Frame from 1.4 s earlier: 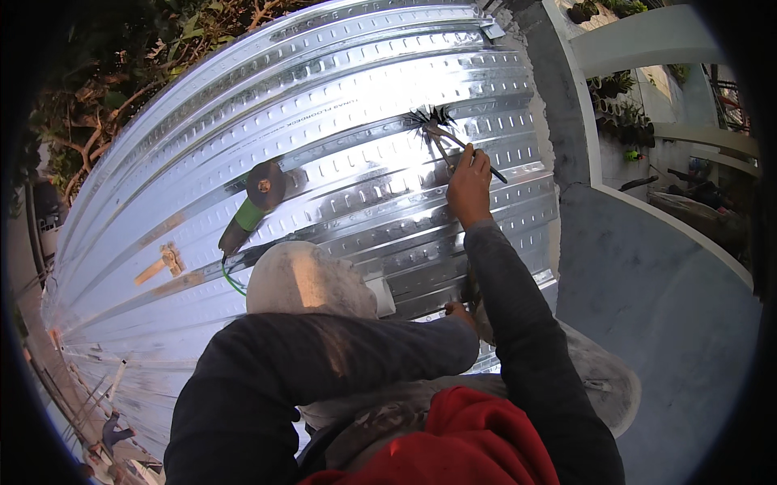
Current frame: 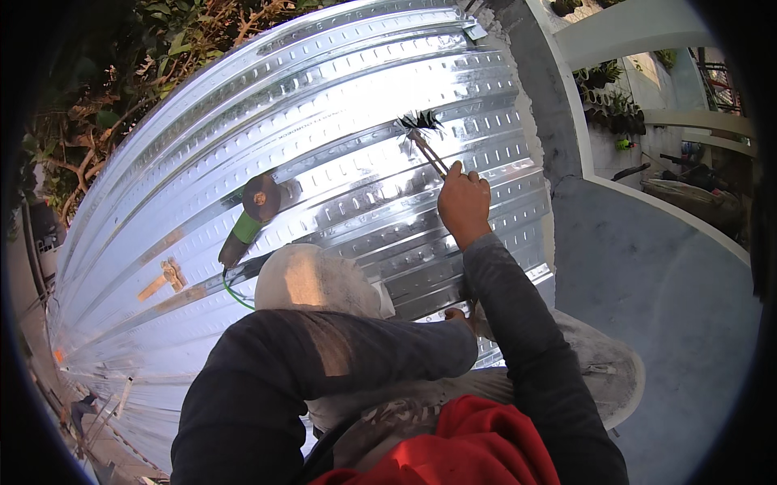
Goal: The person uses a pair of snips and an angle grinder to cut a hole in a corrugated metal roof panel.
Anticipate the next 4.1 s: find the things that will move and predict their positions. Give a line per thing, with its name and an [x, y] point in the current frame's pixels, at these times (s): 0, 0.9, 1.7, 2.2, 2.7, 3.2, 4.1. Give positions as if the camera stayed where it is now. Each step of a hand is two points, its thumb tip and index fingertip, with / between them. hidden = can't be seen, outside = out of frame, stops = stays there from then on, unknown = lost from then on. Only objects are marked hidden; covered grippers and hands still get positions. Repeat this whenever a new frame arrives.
long-handled metal snips: [433, 159] [437, 135] [408, 154] [451, 182] [446, 152] [442, 133] [406, 151]
left hand: [449, 360]/[454, 344] [447, 366]/[457, 344] [434, 383]/[452, 361] [451, 250]/[430, 249] [434, 157]/[445, 153] [440, 141]/[447, 137] [409, 152]/[419, 167]
right hand: [450, 186]/[455, 171] [457, 135]/[457, 128] [398, 179]/[423, 170] [462, 180]/[469, 186] [464, 136]/[479, 138] [458, 137]/[473, 120] [405, 193]/[424, 184]

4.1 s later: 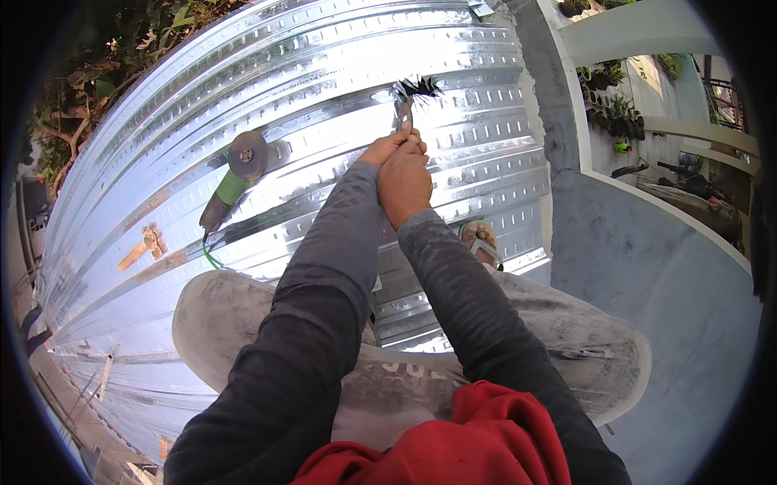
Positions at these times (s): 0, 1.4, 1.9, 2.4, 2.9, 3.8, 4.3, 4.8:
long-handled metal snips: [404, 119] [441, 113] [417, 122] [421, 115] [409, 112] [449, 120] [429, 110] [415, 113]
left hand: [407, 120]/[417, 136] [449, 106]/[464, 112] [433, 122]/[450, 134] [432, 112]/[456, 124] [413, 112]/[425, 125] [440, 116]/[454, 119] [423, 106]/[438, 109] [425, 109]/[436, 116]
right hand: [401, 160]/[421, 153] [470, 133]/[480, 110] [439, 163]/[459, 140] [445, 151]/[463, 136] [405, 154]/[410, 148] [465, 142]/[476, 114] [451, 125]/[458, 117] [439, 141]/[447, 134]

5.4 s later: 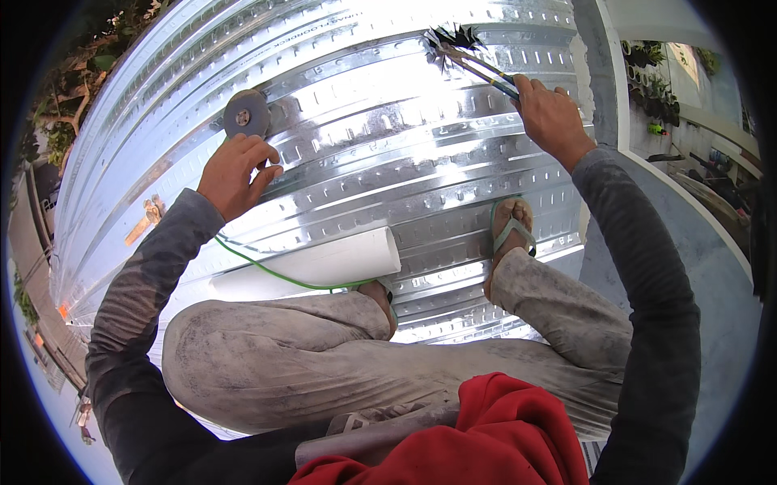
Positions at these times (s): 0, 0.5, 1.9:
long-handled metal snips: [481, 70] [528, 160] [514, 174]
green angle grinder: [242, 133] [230, 146] [419, 140]
left hand: [272, 178]/[268, 158] [245, 167]/[222, 151] [397, 200]/[376, 170]
right hand: [522, 96]/[521, 86] [565, 177]/[564, 150] [411, 114]/[400, 120]

